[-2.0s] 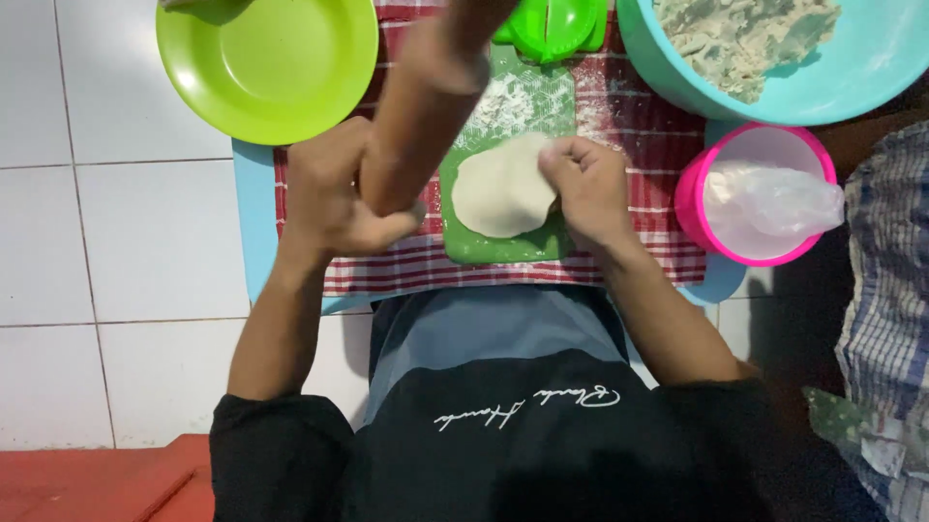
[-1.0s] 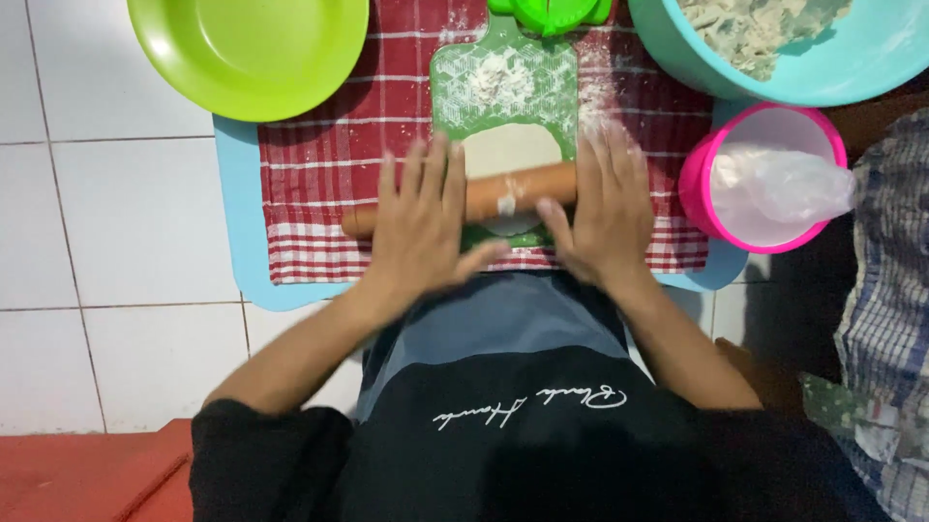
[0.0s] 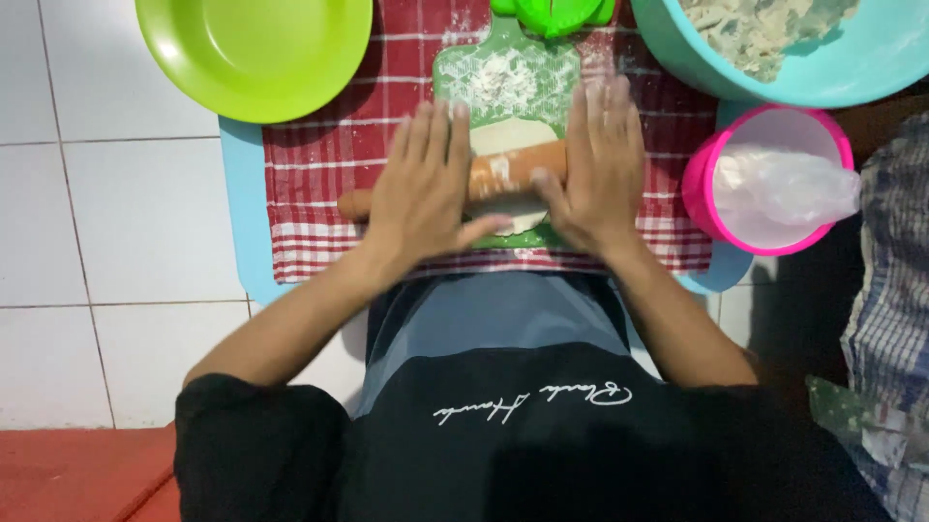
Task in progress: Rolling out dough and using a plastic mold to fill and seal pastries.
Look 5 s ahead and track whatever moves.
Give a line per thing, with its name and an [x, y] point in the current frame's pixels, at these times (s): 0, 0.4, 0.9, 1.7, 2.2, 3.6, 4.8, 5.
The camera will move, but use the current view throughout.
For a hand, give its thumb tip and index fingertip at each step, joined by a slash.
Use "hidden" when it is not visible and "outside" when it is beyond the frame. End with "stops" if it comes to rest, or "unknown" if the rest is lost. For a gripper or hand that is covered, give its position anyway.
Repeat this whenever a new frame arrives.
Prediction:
wooden rolling pin: [493, 175] [502, 230] [486, 161] [504, 218] [494, 200] [466, 240] [503, 176] [509, 201]
piece of pale pastry dough: [508, 174] [508, 174] [505, 159] [524, 210] [501, 191] [572, 164] [505, 171] [505, 171]
left hand: [515, 223]/[463, 111] [506, 344]/[475, 216] [506, 181]/[454, 60] [516, 304]/[460, 180] [470, 234]/[466, 137] [405, 210]/[389, 190] [507, 207]/[442, 111] [518, 265]/[459, 162]
right hand: [533, 174]/[582, 85] [544, 272]/[577, 206] [531, 155]/[568, 53] [545, 269]/[585, 171] [519, 222]/[501, 181] [605, 101]/[598, 122] [546, 149]/[577, 79] [546, 195]/[603, 124]

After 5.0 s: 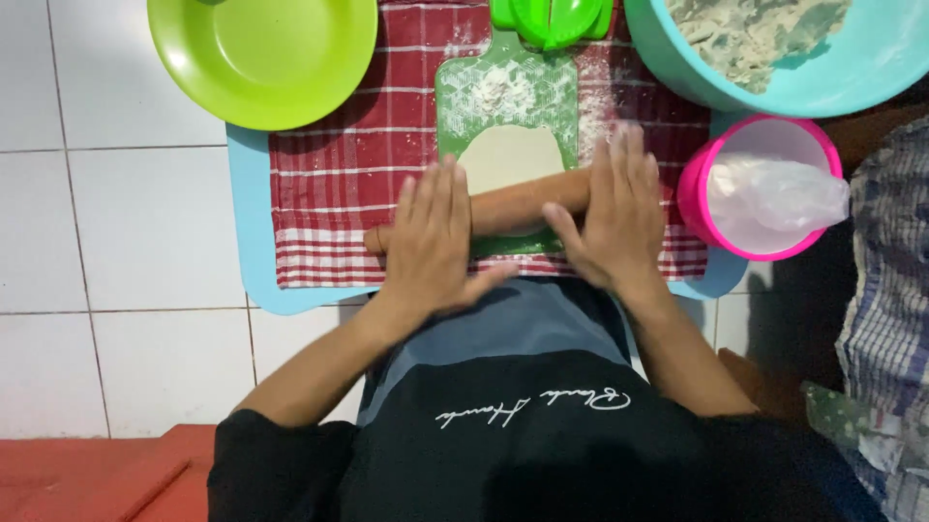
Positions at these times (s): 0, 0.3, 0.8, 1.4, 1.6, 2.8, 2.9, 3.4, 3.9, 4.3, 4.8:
wooden rolling pin: [511, 207] [489, 136] [512, 219] [502, 193] [514, 227] [501, 186] [512, 206] [506, 202] [498, 196] [500, 200] [500, 236]
piece of pale pastry dough: [511, 171] [511, 171] [530, 217] [509, 172] [509, 172] [512, 171] [520, 200] [505, 192] [497, 180] [502, 173] [574, 173]
left hand: [520, 270]/[462, 169] [465, 107]/[434, 37] [512, 317]/[476, 213] [505, 266]/[449, 146] [490, 349]/[469, 225] [488, 229]/[444, 132] [498, 282]/[462, 173] [471, 236]/[459, 179] [467, 228]/[455, 142] [456, 224]/[461, 145] [425, 183]/[422, 168]
right hand: [547, 202]/[601, 134] [513, 73]/outside [555, 257]/[615, 169] [546, 202]/[588, 107] [559, 275]/[604, 181] [562, 162]/[586, 80] [574, 243]/[585, 137] [532, 216]/[520, 179] [517, 169]/[501, 167] [512, 159]/[506, 160] [608, 102]/[596, 114]

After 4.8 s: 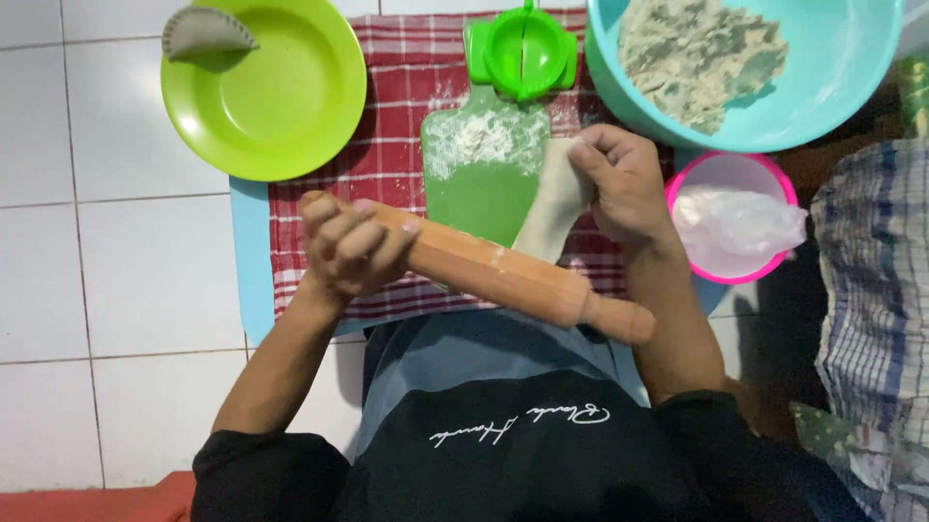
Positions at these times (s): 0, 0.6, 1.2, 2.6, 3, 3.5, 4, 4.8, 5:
wooden rolling pin: [472, 265] [386, 161] [373, 170] stops
piece of pale pastry dough: [552, 206] [531, 236] [516, 193] [581, 107] [493, 124] [492, 103] [468, 68] [438, 110] [434, 92]
green plastic pastry mold: [523, 52] [523, 52] [523, 52] [510, 107] [514, 110] [519, 113] [505, 107] [456, 127] [457, 126]
left hand: [412, 221]/[407, 207] [412, 217]/[359, 213] [496, 219]/[498, 218] [480, 99]/[475, 85] [443, 113]/[451, 88] [454, 136]/[468, 124] [475, 134]/[475, 82] [328, 48]/[431, 87] [345, 55]/[430, 93]
right hand: [577, 142]/[567, 153] [535, 197]/[526, 199] [523, 221]/[523, 199] [516, 149]/[572, 36] [533, 107]/[542, 61] [522, 116]/[553, 90] [509, 151]/[514, 100] [451, 163]/[486, 123] [440, 182]/[482, 111]

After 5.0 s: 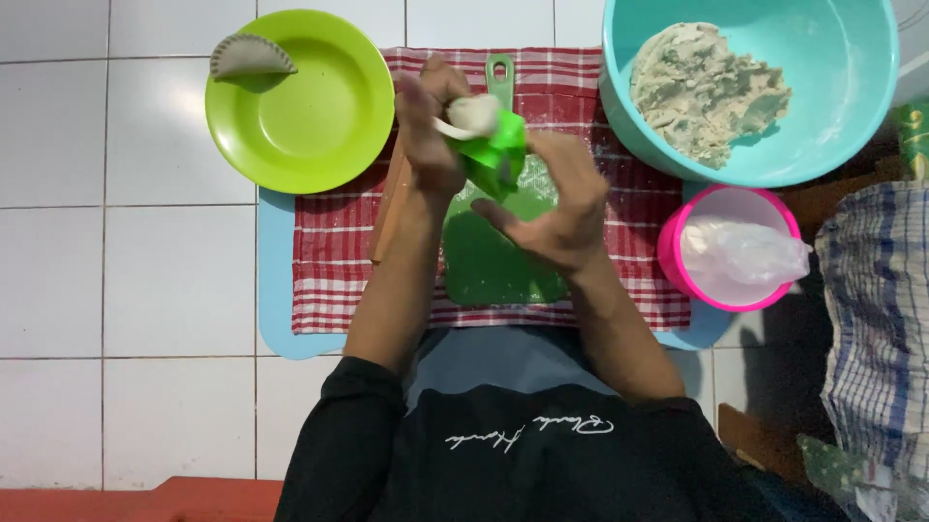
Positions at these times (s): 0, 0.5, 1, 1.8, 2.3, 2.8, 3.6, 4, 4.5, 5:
piece of pale pastry dough: [472, 119] [515, 46] [518, 67] hidden hidden hidden [562, 77] [510, 191] [533, 133] [560, 165]
green plastic pastry mold: [493, 149] [513, 80] [504, 102] [540, 113] [543, 135] [495, 106] [536, 97] [509, 216] [525, 117] [538, 79]
dough trimmings: hidden hidden [573, 56] [683, 92] [749, 114] stops
left hand: [398, 83]/[468, 119] [514, 117]/[472, 55] [521, 132]/[459, 64] [554, 132]/[522, 88] [548, 149]/[544, 112] [497, 135]/[473, 82] [459, 139]/[481, 138] [501, 147]/[505, 143] [501, 126]/[499, 110] [510, 57]/[509, 46]
right hand: [472, 200]/[515, 138] [541, 111]/[557, 70] [608, 77]/[579, 73] outside [571, 193]/[635, 67] [497, 191]/[519, 109] [604, 116]/[546, 109] [517, 213]/[516, 139] [535, 144]/[524, 121] [544, 167]/[551, 158]

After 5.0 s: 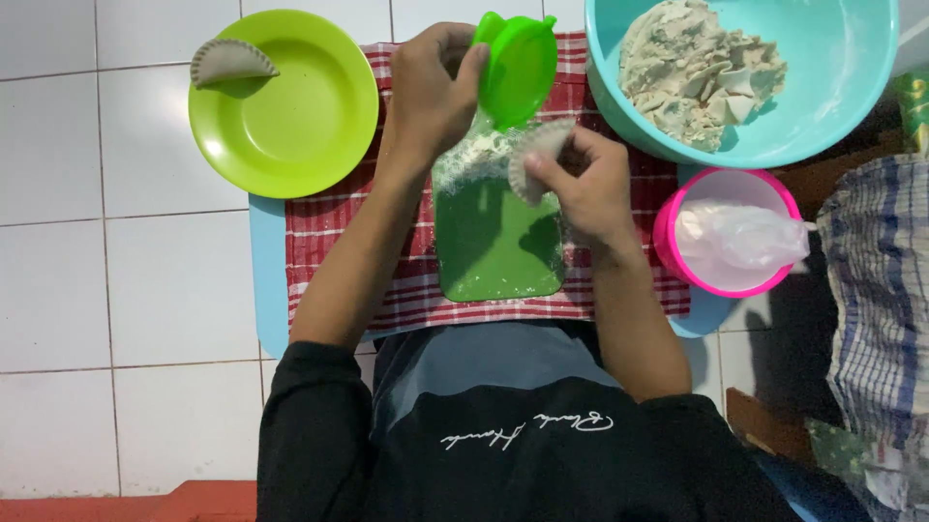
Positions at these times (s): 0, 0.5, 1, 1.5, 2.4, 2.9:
piece of pale pastry dough: [537, 157] [460, 83] [285, 23] [281, 34] [302, 39] [302, 39]
left hand: [485, 48]/[484, 37] [429, 20]/[465, 87] [288, 13]/[290, 17] [280, 30]/[285, 29] [488, 211]/[457, 129] [495, 203]/[477, 129]
right hand: [527, 159]/[533, 149] [471, 81]/[477, 68] [319, 24]/[326, 25] [318, 32]/[320, 31] [501, 197]/[524, 134] [520, 195]/[536, 135]

